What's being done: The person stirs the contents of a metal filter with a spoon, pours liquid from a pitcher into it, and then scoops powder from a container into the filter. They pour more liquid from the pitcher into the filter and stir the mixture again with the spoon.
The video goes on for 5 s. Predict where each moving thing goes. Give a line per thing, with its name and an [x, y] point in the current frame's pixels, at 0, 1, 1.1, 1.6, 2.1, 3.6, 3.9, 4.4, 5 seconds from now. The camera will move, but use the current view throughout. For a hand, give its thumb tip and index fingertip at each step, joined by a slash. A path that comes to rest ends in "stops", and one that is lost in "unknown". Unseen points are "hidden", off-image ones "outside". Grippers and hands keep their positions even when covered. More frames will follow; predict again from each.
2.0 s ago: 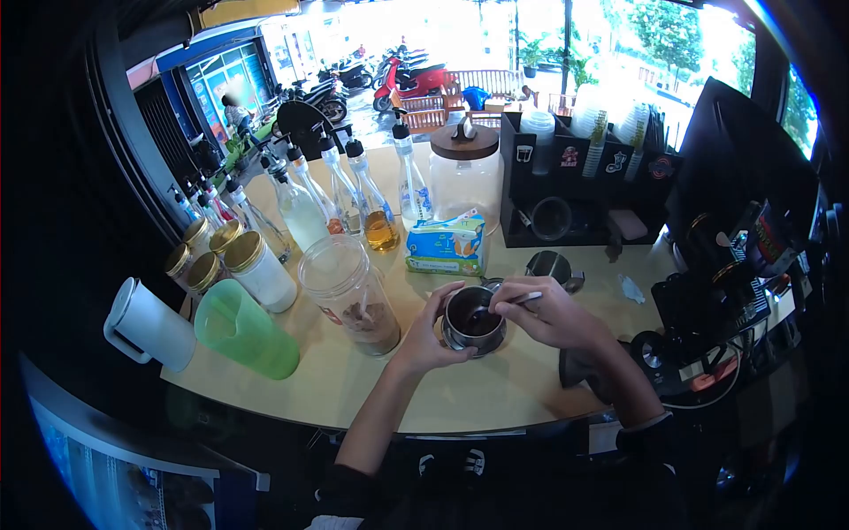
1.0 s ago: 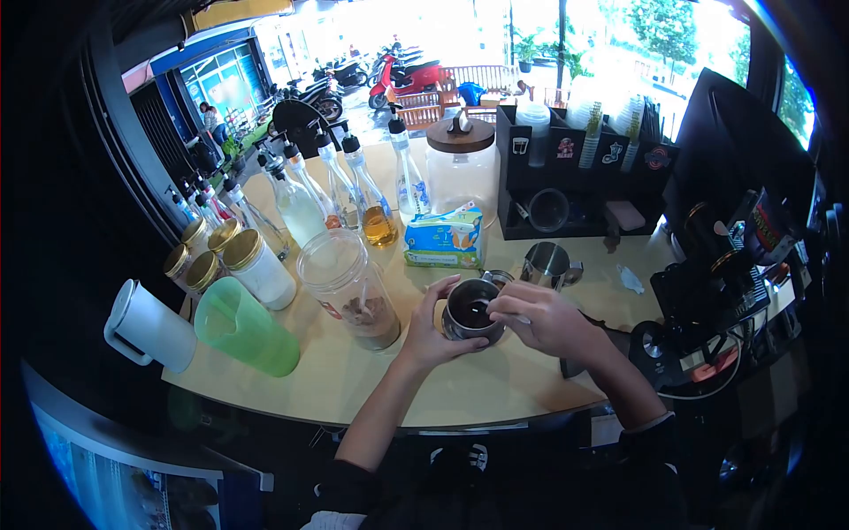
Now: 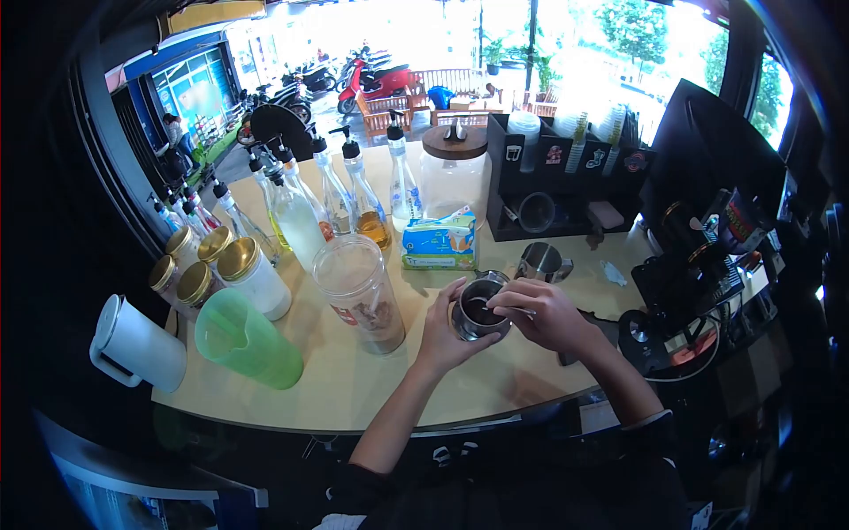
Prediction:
metal spoon: [499, 307] [529, 289] [531, 288] [527, 277] [526, 291] [529, 292] [496, 300] [482, 289] [467, 286]
left hand: [497, 334]/[462, 276] [492, 329]/[457, 264] [491, 327]/[457, 260] [489, 323]/[456, 253] [483, 331]/[457, 255] [488, 336]/[460, 269] [494, 313]/[477, 267] [485, 290]/[480, 286] [468, 279]/[466, 273]
right hand: [500, 312]/[495, 303] [523, 293]/[518, 286] [522, 292]/[518, 285] [522, 282]/[518, 273] [518, 298]/[518, 286] [521, 298]/[519, 287] [513, 309]/[510, 295] [568, 246]/[568, 239] [562, 260]/[559, 269]

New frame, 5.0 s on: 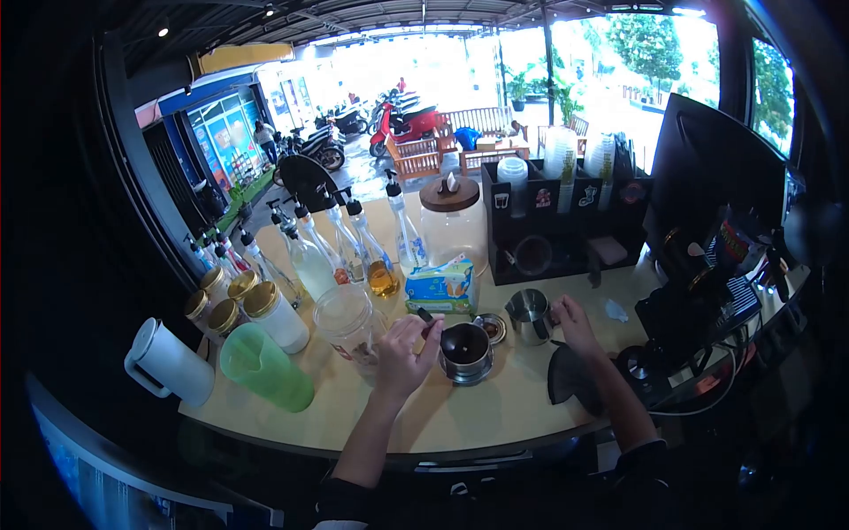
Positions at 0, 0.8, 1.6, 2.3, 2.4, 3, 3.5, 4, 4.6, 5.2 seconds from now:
metal spoon: [438, 329] [428, 329] [426, 326] [426, 331] [426, 330] [428, 331] [432, 334] [437, 333] [481, 343] [472, 344]
small steel pitcher: [531, 315] [485, 307] [479, 313] [487, 309] [489, 309] [486, 320] [516, 311] [544, 314] [538, 310] [538, 310]
left hand: [438, 323]/[437, 318] [431, 321]/[427, 312] [427, 320]/[424, 312] [426, 322]/[423, 314] [426, 322]/[423, 315] [430, 325]/[425, 318] [432, 326]/[428, 318] [440, 331]/[435, 325] [475, 344]/[474, 334] [485, 373]/[462, 332]
right hand: [553, 300]/[552, 310] [504, 275]/[516, 286] [496, 286]/[507, 289] [501, 284]/[516, 289] [503, 284]/[518, 290] [496, 295]/[513, 298] [529, 282]/[539, 292] [564, 290]/[570, 302] [488, 345]/[471, 315] [480, 345]/[477, 337]

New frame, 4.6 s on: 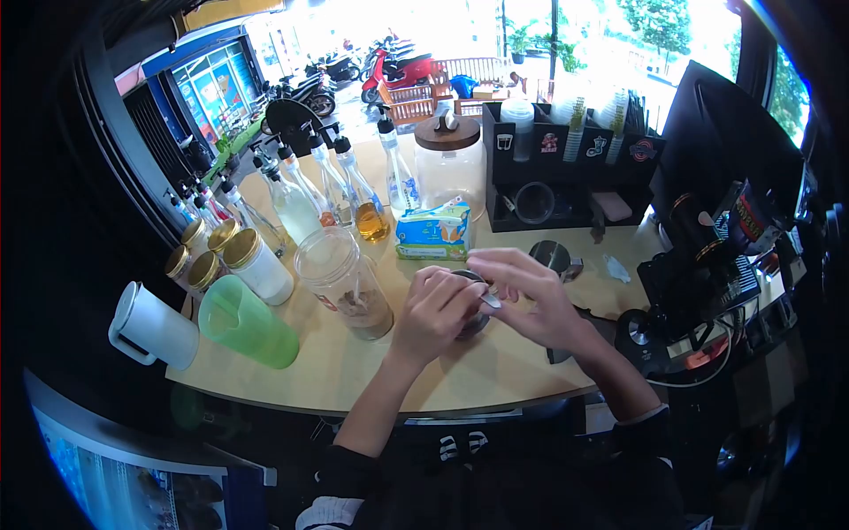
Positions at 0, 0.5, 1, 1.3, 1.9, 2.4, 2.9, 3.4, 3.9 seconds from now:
metal coffee filter: [471, 309] [459, 300] stops
left hand: [475, 296]/[475, 285] [483, 328]/[458, 281] [479, 322]/[453, 280] [477, 323]/[455, 280] [470, 331]/[453, 273] [466, 323]/[445, 269] [471, 322]/[450, 265] [465, 324]/[458, 268] [465, 326]/[458, 269]
right hand: [490, 298]/[473, 262] [480, 297]/[477, 288] [476, 301]/[475, 291] [476, 299]/[475, 291] [477, 313]/[475, 302] [483, 305]/[479, 296] [485, 294]/[481, 288] [487, 283]/[482, 283] [488, 278]/[477, 286]

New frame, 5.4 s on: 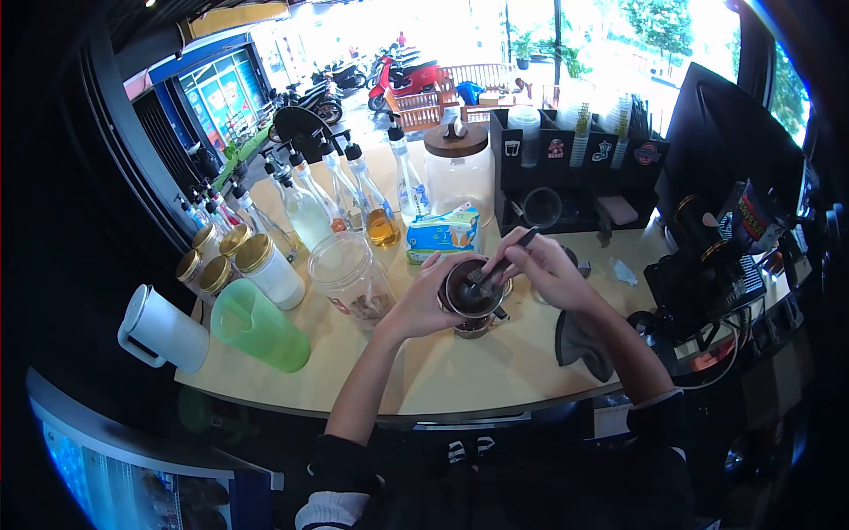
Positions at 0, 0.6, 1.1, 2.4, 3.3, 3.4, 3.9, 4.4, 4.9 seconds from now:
metal spoon: [500, 265] [478, 257] [484, 251] [510, 302] [520, 318] stops
small steel pitcher: [565, 268] [565, 268] [565, 268] [565, 268] [565, 268] [558, 275] [549, 259] [503, 256] [483, 257]
left hand: [472, 317]/[477, 252] [473, 318]/[473, 253] [470, 308]/[454, 245] [474, 311]/[444, 259] [480, 311]/[455, 257] [483, 312]/[455, 260] [484, 316]/[451, 262] stops
right hand: [508, 244]/[499, 255] [472, 249]/[474, 260] [484, 230]/[478, 241] [523, 315]/[517, 309] [585, 265]/[583, 268] [579, 269]/[577, 277] [570, 236]/[575, 247] [520, 217]/[537, 225] [500, 222]/[527, 223]

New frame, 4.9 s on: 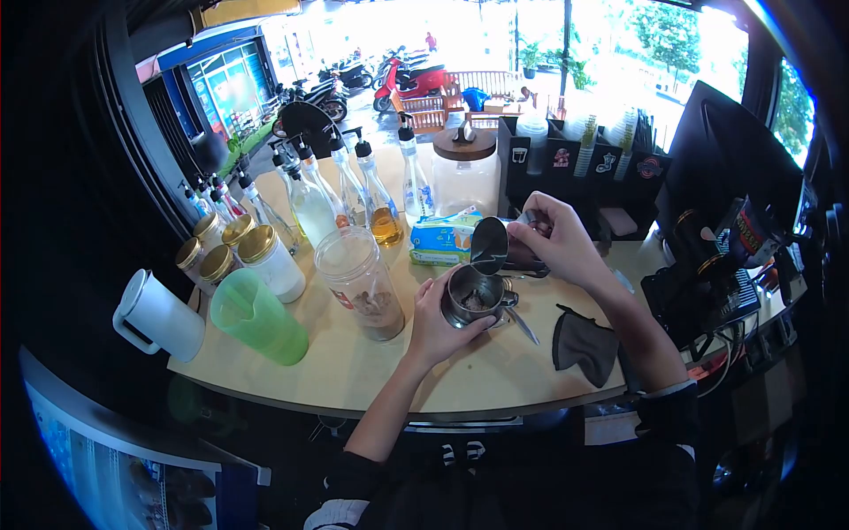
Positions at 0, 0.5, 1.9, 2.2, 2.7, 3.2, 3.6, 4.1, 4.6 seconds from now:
metal coffee filter: [474, 295] [474, 295] [474, 293] [473, 292] [464, 287] [457, 279] [462, 288] [473, 299] [470, 306]
small steel pitcher: [507, 249] [511, 251] [507, 255] [516, 252] [535, 245] [558, 269] [555, 276] [552, 276] [540, 275]
left hand: [490, 320]/[461, 264] [491, 319]/[461, 264] [485, 311]/[461, 260] [482, 314]/[458, 260] [481, 308]/[453, 259] [477, 301]/[445, 250] [477, 310]/[450, 257] [484, 322]/[462, 267] [434, 315]/[409, 272]
right hand: [508, 224]/[534, 227] [512, 228]/[538, 228] [508, 232]/[532, 232] [521, 227]/[541, 230] [544, 218]/[558, 226] [576, 246]/[584, 254] [578, 259]/[584, 266] [576, 264]/[578, 273] [547, 224]/[553, 205]

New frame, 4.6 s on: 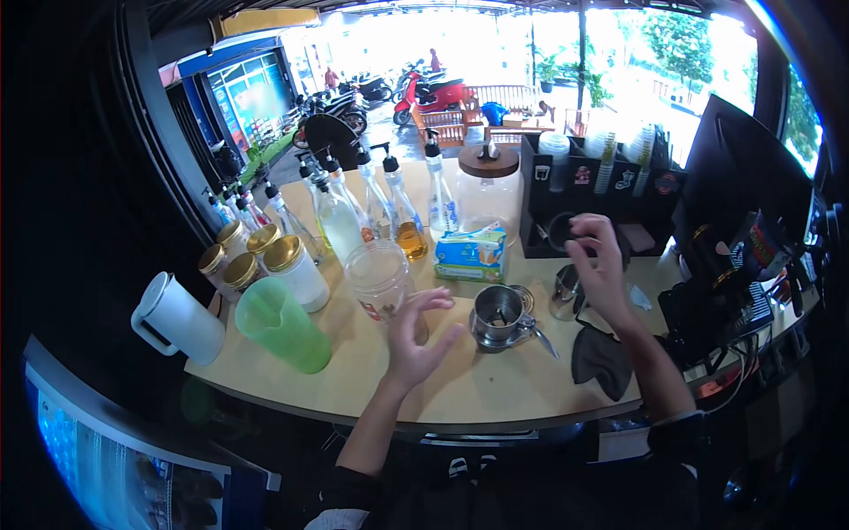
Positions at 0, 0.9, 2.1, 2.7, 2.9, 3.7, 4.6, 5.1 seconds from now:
clear plastic powder container: [382, 285] [417, 303] [415, 306] [414, 306] [415, 306] [406, 304] [388, 302] [386, 301]
clear plastic scoop: hidden hidden hidden hidden hidden [408, 285] [528, 289] [530, 288]
left hand: [460, 327]/[437, 286] [422, 353]/[399, 298] [420, 357]/[399, 303] [421, 358]/[398, 305] [421, 357]/[400, 305] [420, 355]/[398, 305] stops
right hand: [571, 241]/[576, 223] [415, 321]/[411, 313] [417, 316]/[426, 313] [418, 312]/[424, 312] [415, 310]/[413, 310] [450, 272]/[437, 275] [554, 300]/[544, 289] [559, 304]/[548, 292]

